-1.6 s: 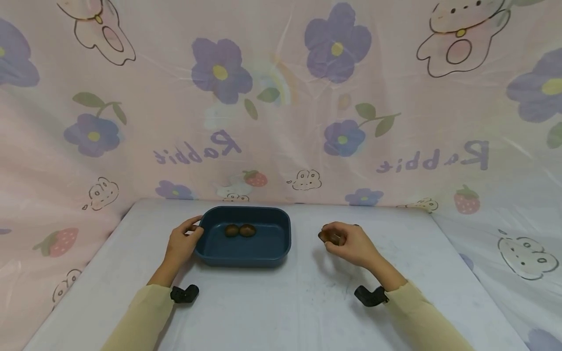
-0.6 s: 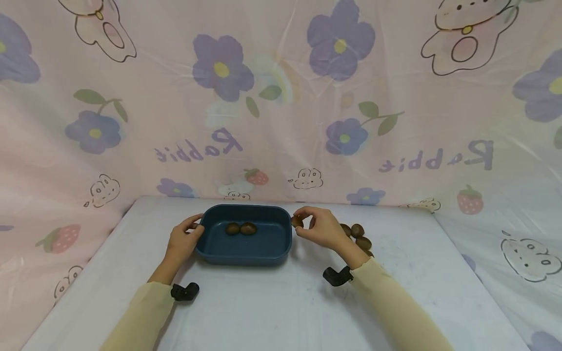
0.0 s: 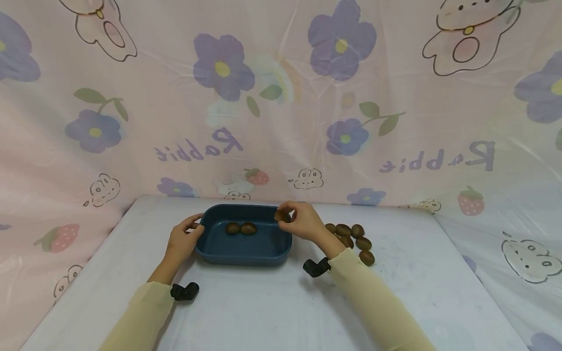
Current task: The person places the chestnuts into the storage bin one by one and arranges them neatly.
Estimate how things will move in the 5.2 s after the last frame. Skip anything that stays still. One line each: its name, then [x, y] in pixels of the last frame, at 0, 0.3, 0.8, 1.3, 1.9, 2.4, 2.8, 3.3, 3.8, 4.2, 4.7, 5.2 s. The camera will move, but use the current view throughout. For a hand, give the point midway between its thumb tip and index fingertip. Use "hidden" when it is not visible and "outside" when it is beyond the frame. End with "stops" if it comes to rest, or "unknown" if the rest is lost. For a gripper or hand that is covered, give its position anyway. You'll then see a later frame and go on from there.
brown chestnut: [281, 216] [272, 215] [264, 221] [262, 223] [262, 226] stops
right hand: [280, 219] [270, 218] [262, 223] [262, 224] [263, 227] [264, 230] [264, 231] [265, 231] [265, 231] [260, 225] [262, 223] [278, 222]

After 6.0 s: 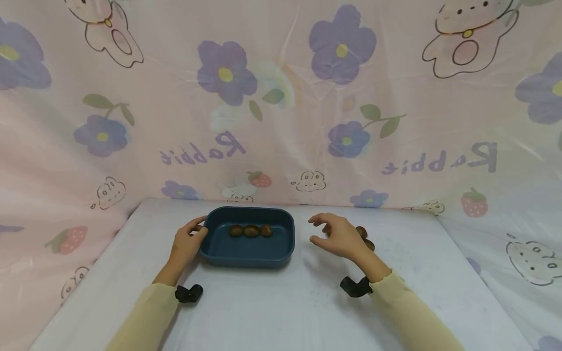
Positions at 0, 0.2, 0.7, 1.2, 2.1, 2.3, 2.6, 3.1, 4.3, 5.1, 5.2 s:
brown chestnut: [370, 260] [370, 260] [370, 260] [370, 260] [370, 259] [369, 258] [369, 259] [360, 256] [322, 232] [301, 225] [300, 224]
right hand: [313, 232] [320, 235] [338, 238] [359, 244] [373, 262] [372, 263] [372, 264] [362, 258] [326, 234] [303, 227] [301, 226]

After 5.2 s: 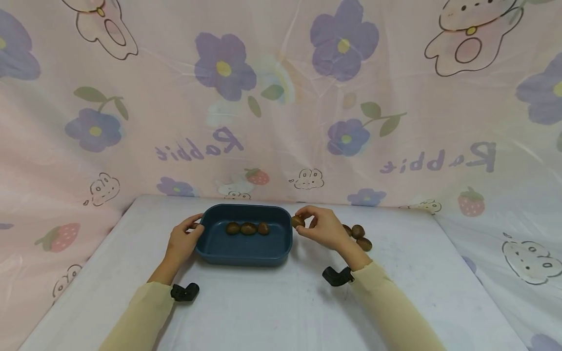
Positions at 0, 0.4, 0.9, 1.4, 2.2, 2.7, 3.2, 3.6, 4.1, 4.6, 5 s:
brown chestnut: [298, 222] [288, 220] [278, 221] [276, 223] [275, 228] stops
right hand: [299, 225] [289, 222] [278, 224] [276, 226] [276, 230] [276, 230] [276, 230] [278, 229] [277, 228] [280, 226] [291, 224]

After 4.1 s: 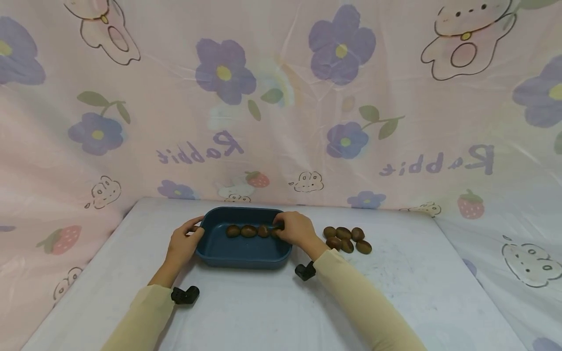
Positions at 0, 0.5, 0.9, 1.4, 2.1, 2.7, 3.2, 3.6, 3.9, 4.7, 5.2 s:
brown chestnut: [334, 243] [334, 243] [334, 243] [334, 243] [334, 243] [332, 242] [332, 242] [332, 242] [332, 242] [325, 240] [317, 235]
right hand: [277, 230] [280, 228] [291, 227] [309, 229] [329, 243] [336, 246] [336, 245] [336, 244] [336, 245] [327, 243] [320, 238]

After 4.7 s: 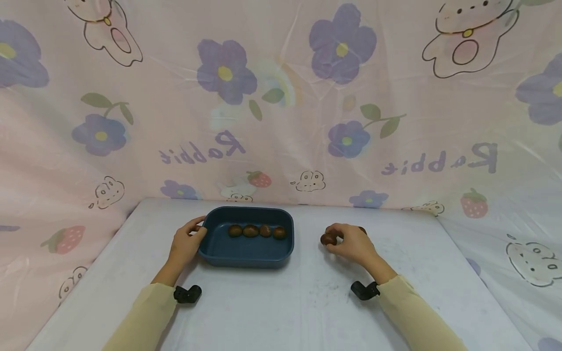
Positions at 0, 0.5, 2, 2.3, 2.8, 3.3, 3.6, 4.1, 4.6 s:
brown chestnut: [327, 239] [319, 234] [264, 228] [253, 230] [242, 231] [236, 232] [235, 234] [236, 235] [234, 239]
right hand: [329, 243] [322, 237] [264, 232] [253, 233] [242, 235] [236, 236] [236, 238] stops

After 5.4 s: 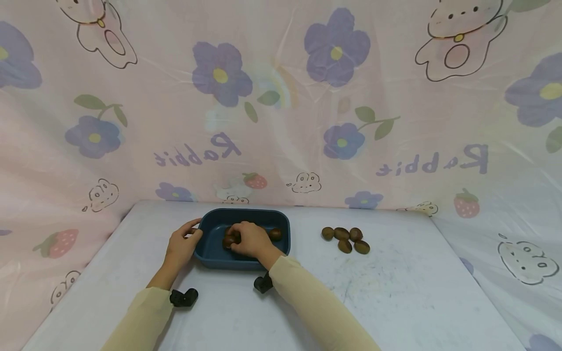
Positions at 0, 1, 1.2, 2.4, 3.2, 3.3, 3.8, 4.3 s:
right hand: [231, 242] [231, 242] [230, 237] [258, 227] [302, 223] [307, 223] [325, 228] [327, 230]

